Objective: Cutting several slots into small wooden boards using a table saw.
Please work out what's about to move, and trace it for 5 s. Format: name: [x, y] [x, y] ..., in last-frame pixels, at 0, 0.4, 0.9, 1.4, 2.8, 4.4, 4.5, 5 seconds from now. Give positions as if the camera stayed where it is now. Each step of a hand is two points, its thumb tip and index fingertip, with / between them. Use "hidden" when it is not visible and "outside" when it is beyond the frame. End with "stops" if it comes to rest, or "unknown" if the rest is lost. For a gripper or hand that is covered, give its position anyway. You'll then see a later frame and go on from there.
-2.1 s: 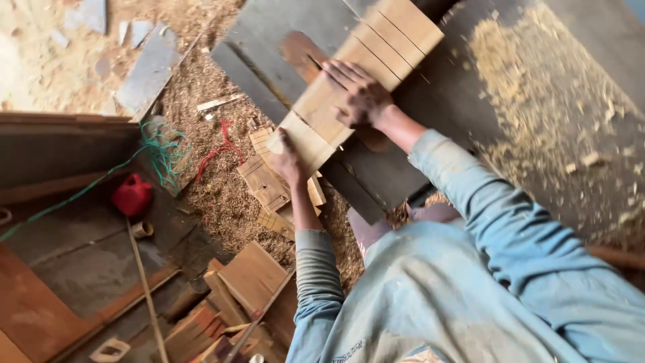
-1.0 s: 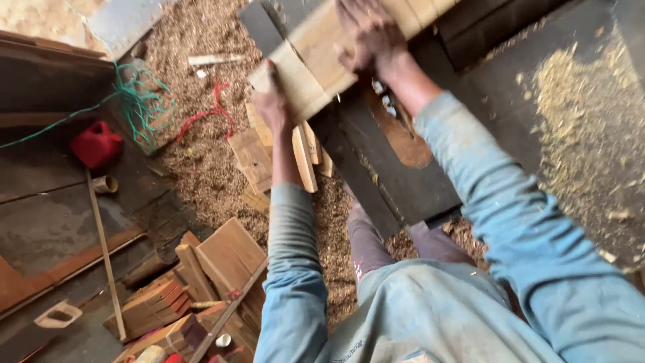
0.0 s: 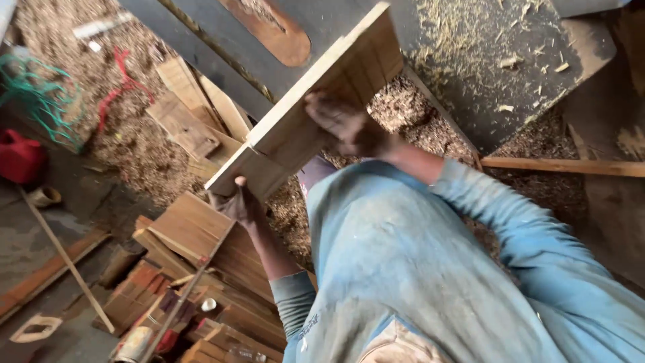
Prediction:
pale wooden board with slots: [307, 106] [332, 112] [324, 125] [334, 123] [271, 43] [257, 18] stops
left hand: [236, 176]/[228, 173] [251, 201]/[240, 199] [243, 183]/[245, 190] [249, 177]/[242, 172] [194, 90]/[210, 100] [182, 69]/[199, 89] [180, 65]/[196, 87] [182, 62]/[197, 85]
right hand: [329, 130]/[313, 103] [400, 89]/[403, 72] [401, 108]/[378, 110] [395, 83]/[394, 101] [261, 55]/[246, 8] [252, 31]/outside [253, 27]/outside unknown

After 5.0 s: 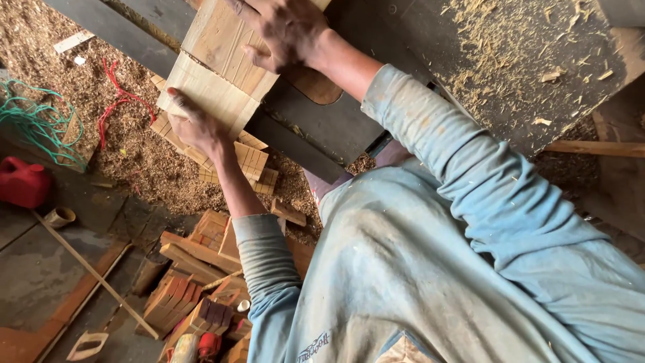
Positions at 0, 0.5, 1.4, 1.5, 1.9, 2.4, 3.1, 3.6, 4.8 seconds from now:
pale wooden board with slots: [252, 30] [228, 14] outside [248, 4] [325, 136] [305, 106] [318, 113] [309, 89] [286, 97]
left hand: [175, 95]/[194, 113] [169, 90]/[168, 96] [161, 63]/[179, 72] [180, 93]/[192, 97] [256, 202]/[265, 197] [245, 180]/[251, 184] [242, 194]/[252, 187] [223, 160]/[236, 161] [217, 155]/[234, 161]

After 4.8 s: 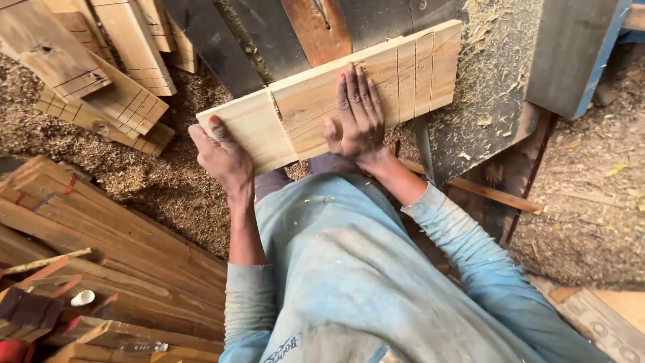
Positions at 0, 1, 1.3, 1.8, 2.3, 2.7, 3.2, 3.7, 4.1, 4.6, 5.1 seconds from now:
pale wooden board with slots: [335, 99] [346, 87] [350, 77] [364, 65] [356, 57] [355, 59] [354, 55] [354, 57] [356, 55] [360, 46] [376, 38]
left hand: [218, 125]/[220, 131] [211, 112]/[207, 99] [203, 101]/[207, 96] [204, 93]/[212, 90] [213, 93]/[215, 84] [217, 91]/[226, 91] [222, 92]/[218, 75] [225, 86]/[228, 88] [222, 78]/[234, 90] [220, 75]/[216, 77] [231, 68]/[245, 91]
right hand: [331, 116]/[343, 74] [329, 103]/[346, 51] [321, 108]/[350, 45] [338, 106]/[372, 39] [345, 98]/[372, 31] [345, 97]/[374, 28] [344, 94]/[384, 28] [345, 90]/[384, 26] [351, 88]/[391, 20] [351, 86]/[398, 9] [359, 79]/outside

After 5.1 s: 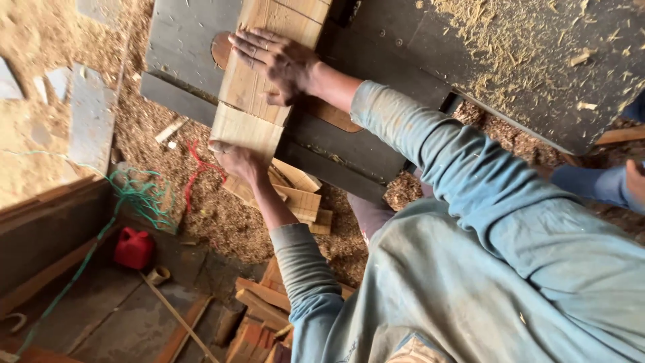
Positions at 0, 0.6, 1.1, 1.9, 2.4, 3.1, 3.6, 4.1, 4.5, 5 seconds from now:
pale wooden board with slots: [270, 69] [273, 60] [244, 76] [363, 164] [393, 179] [436, 96] [303, 130] [314, 126] [292, 127] [289, 130]
left hand: [209, 144]/[234, 152] [208, 146]/[235, 145] [253, 170]/[228, 165] [299, 223]/[308, 225] [277, 235]/[300, 218] [408, 177]/[391, 132] [252, 228]/[274, 186] [270, 190]/[274, 196] [256, 173]/[260, 189] [247, 178]/[260, 187]
right hand: [262, 99]/[236, 43] [261, 99]/[238, 47] [239, 117]/[213, 81] [377, 192]/[345, 182] [416, 195]/[383, 182] [517, 15]/[537, 24] [362, 139]/[353, 133] [325, 163]/[308, 167] [313, 160]/[289, 134] [280, 144]/[263, 111]

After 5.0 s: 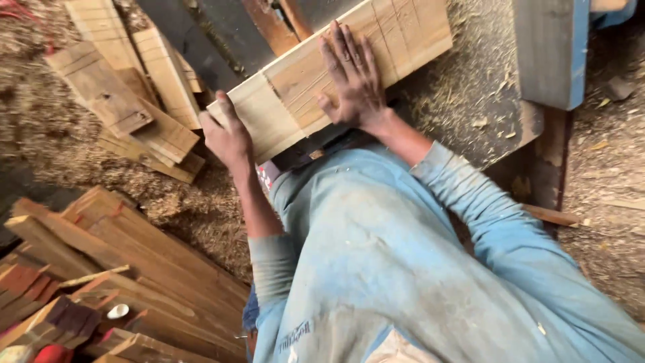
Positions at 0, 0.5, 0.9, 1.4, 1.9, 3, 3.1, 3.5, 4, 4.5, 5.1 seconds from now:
pale wooden board with slots: [331, 79] [330, 73] [328, 64] [326, 62] [330, 62] [339, 53] [337, 48] [335, 49] [339, 44] [341, 34] [331, 6]
left hand: [223, 94]/[224, 111] [240, 112]/[244, 122] [235, 102]/[240, 113] [231, 101]/[239, 113] [229, 95]/[238, 105] [227, 71]/[221, 71] [217, 68]/[224, 90] [214, 66]/[228, 88] [229, 61]/[227, 90] [242, 64]/[219, 63] [217, 58]/[209, 76]
right hand: [318, 90]/[326, 38] [326, 98]/[334, 53] [324, 90]/[332, 43] [320, 86]/[324, 41] [318, 80]/[320, 35] [327, 56]/[326, 16] [329, 55]/[329, 11] [327, 65]/[337, 9] [329, 65]/[341, 4] [329, 61]/outside [317, 56]/outside

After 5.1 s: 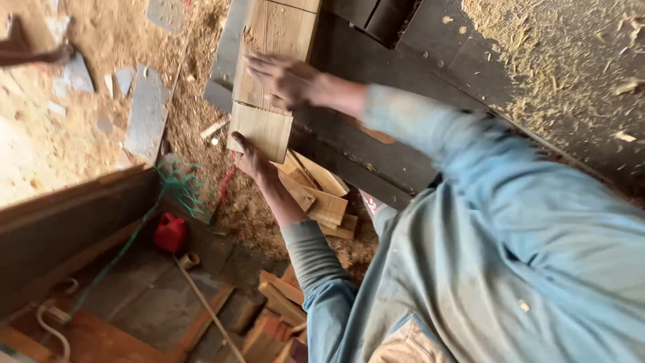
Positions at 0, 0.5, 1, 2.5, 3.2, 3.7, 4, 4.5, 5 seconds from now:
pale wooden board with slots: [274, 63] [275, 130] [309, 150] [295, 123] [296, 113] [292, 112] [292, 108] [292, 108] [293, 102]
left hand: [230, 137]/[247, 149] [292, 214]/[283, 218] [333, 239]/[324, 223] [246, 183]/[266, 185] [242, 175]/[260, 183] [235, 173]/[255, 180] [235, 172]/[255, 179] [235, 169]/[253, 182] [231, 166]/[250, 178]
right hand: [270, 99]/[248, 67] [384, 143]/[378, 140] [328, 147]/[344, 148] [281, 152]/[266, 117] [275, 144]/[259, 107] [274, 142]/[255, 103] [272, 140]/[255, 101] [273, 138]/[258, 98] [273, 136]/[258, 94]

